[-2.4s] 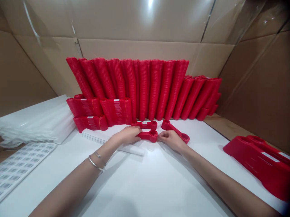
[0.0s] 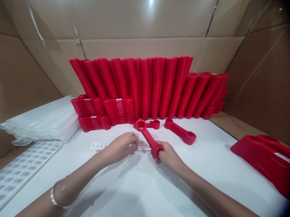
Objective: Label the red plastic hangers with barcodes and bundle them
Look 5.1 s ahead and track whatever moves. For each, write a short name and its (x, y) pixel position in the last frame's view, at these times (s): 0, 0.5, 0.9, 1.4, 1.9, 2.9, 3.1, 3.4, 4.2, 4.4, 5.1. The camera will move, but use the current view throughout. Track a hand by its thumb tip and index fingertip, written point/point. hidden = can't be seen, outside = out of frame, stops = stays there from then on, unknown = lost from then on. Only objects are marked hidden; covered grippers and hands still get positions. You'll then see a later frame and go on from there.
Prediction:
bunch of red plastic hangers: (149, 139) (145, 141) (145, 142) (143, 142) (149, 137) (142, 147) (143, 147) (146, 144) stops
strip of barcode labels: (107, 146) (107, 146) (107, 146) (107, 146) (107, 146) (101, 153) (103, 150) (110, 151) stops
left hand: (137, 146)/(137, 149) (146, 142)/(145, 146) (146, 142)/(145, 144) (135, 130)/(136, 126) (134, 133)/(133, 130) (130, 147)/(133, 144) (131, 145)/(134, 147) (133, 142)/(132, 145) (148, 142)/(146, 146) (146, 142)/(144, 144) (137, 131)/(136, 126)
right hand: (159, 155)/(153, 153) (158, 156)/(153, 156) (158, 157)/(154, 156) (158, 159)/(150, 157) (160, 153)/(153, 150) (158, 158)/(146, 150) (158, 156)/(146, 150) (160, 156)/(149, 150) (159, 157)/(149, 152) (159, 157)/(149, 152) (157, 154)/(147, 150)

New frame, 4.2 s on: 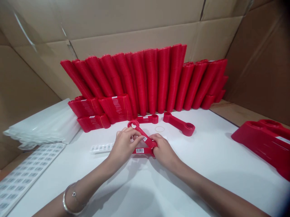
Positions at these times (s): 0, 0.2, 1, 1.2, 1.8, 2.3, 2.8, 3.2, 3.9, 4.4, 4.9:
bunch of red plastic hangers: (145, 139) (145, 140) (142, 140) (142, 141) (142, 144) (143, 143) (141, 147) (142, 143) (142, 144) (143, 145) (144, 143)
strip of barcode labels: (107, 148) (107, 148) (107, 148) (107, 148) (98, 152) (99, 149) (134, 147) (135, 144) (135, 144) (132, 143) (130, 144)
left hand: (144, 136)/(143, 141) (143, 136)/(141, 138) (132, 127)/(132, 121) (124, 136)/(131, 130) (126, 144)/(127, 147) (126, 143)/(127, 143) (132, 146)/(135, 147) (133, 144)/(134, 141) (132, 142)/(135, 142) (122, 144)/(121, 145) (115, 146)/(114, 144)
right hand: (157, 150)/(147, 146) (156, 150)/(147, 146) (155, 148)/(145, 145) (156, 149)/(144, 142) (157, 150)/(144, 144) (157, 150)/(145, 144) (153, 153)/(140, 148) (154, 152)/(144, 148) (155, 154)/(141, 148) (157, 152)/(143, 147) (156, 152)/(144, 145)

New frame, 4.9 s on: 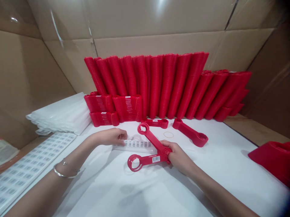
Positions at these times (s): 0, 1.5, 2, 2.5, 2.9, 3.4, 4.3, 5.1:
bunch of red plastic hangers: (155, 146) (153, 149) (152, 149) (153, 152) (152, 150) (154, 149) (152, 154) (154, 158)
strip of barcode labels: (140, 145) (187, 156) stops
left hand: (126, 144)/(124, 142) (152, 143)/(155, 142) (154, 143)/(154, 142) (156, 145)/(151, 143) (147, 131)/(143, 124) (141, 147)/(147, 150) (154, 143)/(154, 146) (155, 142)/(151, 142)
right hand: (167, 157)/(154, 149) (167, 154)/(154, 144) (165, 155)/(153, 146) (163, 158)/(151, 151) (164, 156)/(151, 147) (167, 152)/(155, 140) (163, 153)/(153, 145) (163, 155)/(152, 149)

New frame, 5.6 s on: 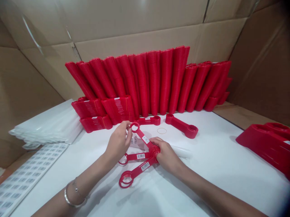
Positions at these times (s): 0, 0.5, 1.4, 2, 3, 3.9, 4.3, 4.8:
bunch of red plastic hangers: (144, 153) (144, 152) (145, 149) (145, 149) (147, 147) (147, 153) (146, 154) (148, 151)
left hand: (131, 129)/(132, 127) (135, 138)/(136, 138) (132, 134)/(136, 131) (131, 137)/(138, 133) (138, 142)/(146, 128) (143, 139)/(145, 144) (143, 140)/(141, 144) (144, 140)/(145, 143)
right hand: (156, 152)/(143, 143) (153, 148)/(143, 141) (157, 148)/(146, 139) (157, 147)/(147, 139) (161, 149)/(148, 139) (159, 151)/(145, 141) (158, 153)/(144, 141) (158, 148)/(146, 140)

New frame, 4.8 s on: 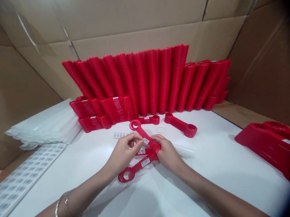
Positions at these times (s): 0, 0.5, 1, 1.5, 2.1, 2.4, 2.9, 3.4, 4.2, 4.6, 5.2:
bunch of red plastic hangers: (146, 151) (144, 152) (143, 158) (142, 156) (143, 149) (142, 149) (144, 149) (142, 151) (143, 153) (142, 155) (141, 156)
left hand: (142, 140)/(143, 142) (142, 139)/(144, 141) (144, 143)/(141, 143) (138, 133)/(134, 126) (128, 141)/(133, 143) (131, 137)/(133, 137) (137, 137)/(138, 141) (131, 137)/(133, 139) (142, 137)/(142, 142) (143, 138)/(143, 141) (134, 129)/(133, 126)
right hand: (156, 148)/(144, 139) (157, 151)/(143, 140) (156, 155)/(140, 144) (153, 154)/(140, 147) (158, 147)/(145, 135) (156, 149)/(143, 138) (158, 149)/(145, 139) (157, 151)/(143, 140) (157, 151)/(144, 141) (157, 154)/(142, 143) (155, 153)/(140, 144)

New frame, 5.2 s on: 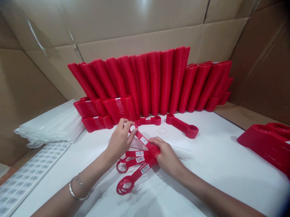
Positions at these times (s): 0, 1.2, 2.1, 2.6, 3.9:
bunch of red plastic hangers: (142, 156) (145, 149) (144, 152) (144, 153) (145, 147)
left hand: (136, 129)/(135, 126) (131, 135)/(133, 136) (144, 136)/(143, 139) (144, 137)/(144, 140) (130, 135)/(132, 134)
right hand: (156, 153)/(142, 144) (162, 148)/(149, 137) (159, 151)/(145, 140) (159, 152)/(145, 140) (161, 147)/(149, 136)

